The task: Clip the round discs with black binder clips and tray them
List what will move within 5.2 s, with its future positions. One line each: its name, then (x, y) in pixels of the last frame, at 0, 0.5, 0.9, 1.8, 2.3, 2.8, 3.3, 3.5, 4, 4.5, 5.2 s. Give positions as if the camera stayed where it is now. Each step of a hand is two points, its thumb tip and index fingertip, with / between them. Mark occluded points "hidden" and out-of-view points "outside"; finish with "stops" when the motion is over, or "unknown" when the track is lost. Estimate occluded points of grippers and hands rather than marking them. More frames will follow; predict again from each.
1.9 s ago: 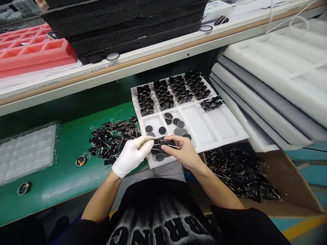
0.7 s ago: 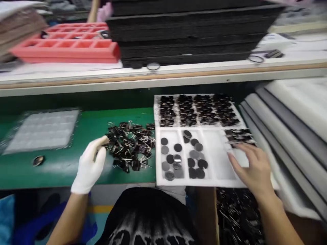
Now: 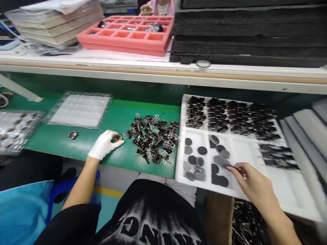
round metal-rimmed part with orange circuit: (117, 138) (174, 156) (181, 162) (185, 163) (178, 153) (175, 156) (184, 152) (179, 148) (172, 145) (191, 144) (173, 150)
black round pad: (231, 167) (190, 164) (181, 160) (184, 161) (177, 152) (180, 151) (183, 150) (178, 147) (172, 144) (191, 143) (172, 149)
black binder clip: hidden hidden hidden hidden (166, 124) (169, 143) (171, 144) (170, 142) (166, 141) (183, 146) hidden
left hand: (122, 140)/(118, 135) (176, 161)/(173, 150) (185, 166)/(183, 154) (161, 123)/(162, 119) (165, 119)/(159, 126) (173, 135)/(173, 143) (163, 117)/(167, 133) (161, 117)/(166, 133) (158, 119)/(163, 134) (166, 117)/(162, 117) (173, 126)/(176, 130)
right hand: (229, 168)/(235, 170) (192, 162)/(192, 162) (182, 162)/(186, 153) (183, 161)/(183, 157) (176, 154)/(176, 150) (168, 160)/(167, 154) (181, 151)/(184, 150) (177, 148)/(182, 148) (170, 146)/(173, 146) (190, 141)/(189, 141) (168, 151)/(167, 145)

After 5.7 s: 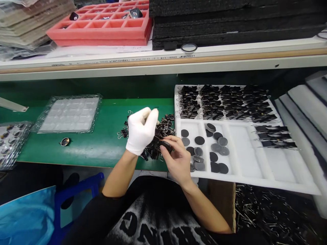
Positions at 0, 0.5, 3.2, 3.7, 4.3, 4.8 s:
round metal-rimmed part with orange circuit: (65, 142) (65, 142) (65, 145) (116, 126) (160, 114) (148, 101)
dark grey round pad: hidden hidden (213, 159) (213, 156) (174, 114) (150, 101)
left hand: (158, 108)/(156, 127) (168, 112)/(157, 131) (72, 142)/(66, 140) (128, 132)/(118, 114) (169, 131)/(169, 89) (159, 112)/(157, 83)
right hand: (162, 147)/(160, 141) (161, 143)/(159, 147) (215, 167)/(211, 159) (211, 158)/(212, 152) (178, 118)/(177, 114) (167, 111)/(150, 104)

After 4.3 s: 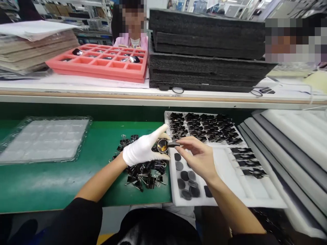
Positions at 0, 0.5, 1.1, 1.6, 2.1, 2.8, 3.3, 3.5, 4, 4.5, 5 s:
round metal-rimmed part with orange circuit: (162, 145) (147, 131) (145, 133) (144, 133) (142, 133) (143, 133) (140, 135) (143, 135) (144, 133) stops
dark grey round pad: (173, 144) (150, 130) (146, 132) (144, 133) (142, 132) (143, 133) (140, 134) (142, 134) (144, 133) stops
black binder clip: hidden hidden (160, 148) (155, 136) (152, 130) (150, 133) (151, 135) stops
left hand: (168, 159)/(168, 123) (158, 140)/(155, 115) (146, 138)/(151, 131) (143, 137)/(144, 129) (127, 130)/(130, 131) (147, 137)/(139, 130) (140, 139)/(142, 133) (142, 139)/(143, 133) (144, 137)/(146, 132) (145, 138)/(147, 130) (148, 137)/(148, 126)
right hand: (177, 147)/(176, 144) (165, 139)/(151, 134) (156, 154)/(158, 146) (149, 134)/(152, 134) (151, 134)/(151, 128) (150, 131)/(149, 131) (145, 116)/(146, 117) (145, 115)/(145, 117) (151, 115)/(148, 118) (153, 116)/(149, 118) (153, 117)/(150, 118)

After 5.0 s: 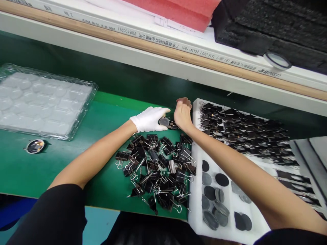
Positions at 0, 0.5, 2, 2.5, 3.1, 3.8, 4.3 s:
round metal-rimmed part with orange circuit: (164, 122) (167, 123) (153, 122) (154, 120) (159, 122) (165, 123) (165, 123)
dark grey round pad: (164, 122) (167, 122) (154, 121) (155, 120) (159, 121) (165, 123) (165, 122)
black binder clip: (172, 125) (173, 125) (148, 120) (149, 119) (153, 120) (159, 122) (159, 121)
left hand: (166, 128)/(170, 112) (170, 129)/(172, 114) (149, 119)/(140, 122) (149, 128)/(146, 119) (153, 128)/(149, 120) (159, 129)/(157, 120) (160, 130)/(158, 120)
right hand: (180, 102)/(173, 102) (179, 101)/(173, 103) (179, 126)/(171, 128) (176, 108)/(169, 101) (175, 103)/(173, 101) (178, 104)/(173, 100) (176, 101)/(173, 101)

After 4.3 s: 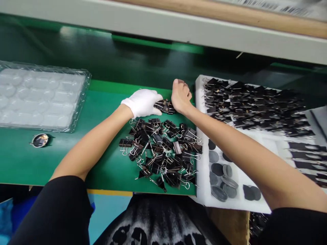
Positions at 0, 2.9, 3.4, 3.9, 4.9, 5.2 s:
round metal-rimmed part with orange circuit: (40, 141) hidden (60, 154) (195, 139) (200, 110) (184, 109)
dark grey round pad: hidden hidden hidden hidden (202, 108) (185, 108)
left hand: (161, 113)/(158, 104) (46, 137)/(15, 131) (73, 152)/(56, 145) (200, 151)/(236, 110) (208, 116)/(221, 72) (167, 108)/(170, 95)

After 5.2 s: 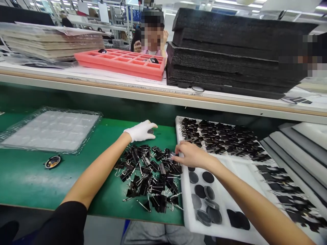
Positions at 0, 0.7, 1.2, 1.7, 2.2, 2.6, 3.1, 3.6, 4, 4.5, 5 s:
round metal-rimmed part with orange circuit: (162, 135) (152, 137) (147, 137) (147, 138) (145, 136) (146, 136) (151, 140) (155, 141) (154, 140) (154, 141) (151, 136)
dark grey round pad: (162, 134) (152, 136) (147, 137) (147, 137) (145, 135) (146, 135) (151, 140) (155, 140) (154, 139) (154, 140) (152, 136)
black binder clip: hidden (166, 140) (169, 145) (171, 145) (158, 136) (158, 139) (158, 140) (159, 140) (159, 137) hidden hidden
black binder clip: hidden hidden hidden hidden hidden hidden hidden hidden hidden (159, 147) (155, 136)
left hand: (155, 137)/(157, 128) (151, 140)/(147, 133) (144, 144)/(151, 136) (145, 144)/(148, 137) (145, 144)/(145, 135) (146, 141)/(145, 137) (151, 144)/(149, 140) (156, 145)/(154, 140) (156, 145)/(158, 135) (151, 140)/(159, 138) (149, 143)/(151, 132)
right hand: (173, 155)/(176, 154) (164, 138)/(166, 139) (169, 144)/(168, 142) (173, 147)/(171, 144) (156, 138)/(155, 138) (154, 118)/(156, 121) (160, 123)/(160, 124) (160, 122)/(160, 124) (163, 118)/(162, 121) (168, 153)/(162, 154) (168, 146)/(169, 147)

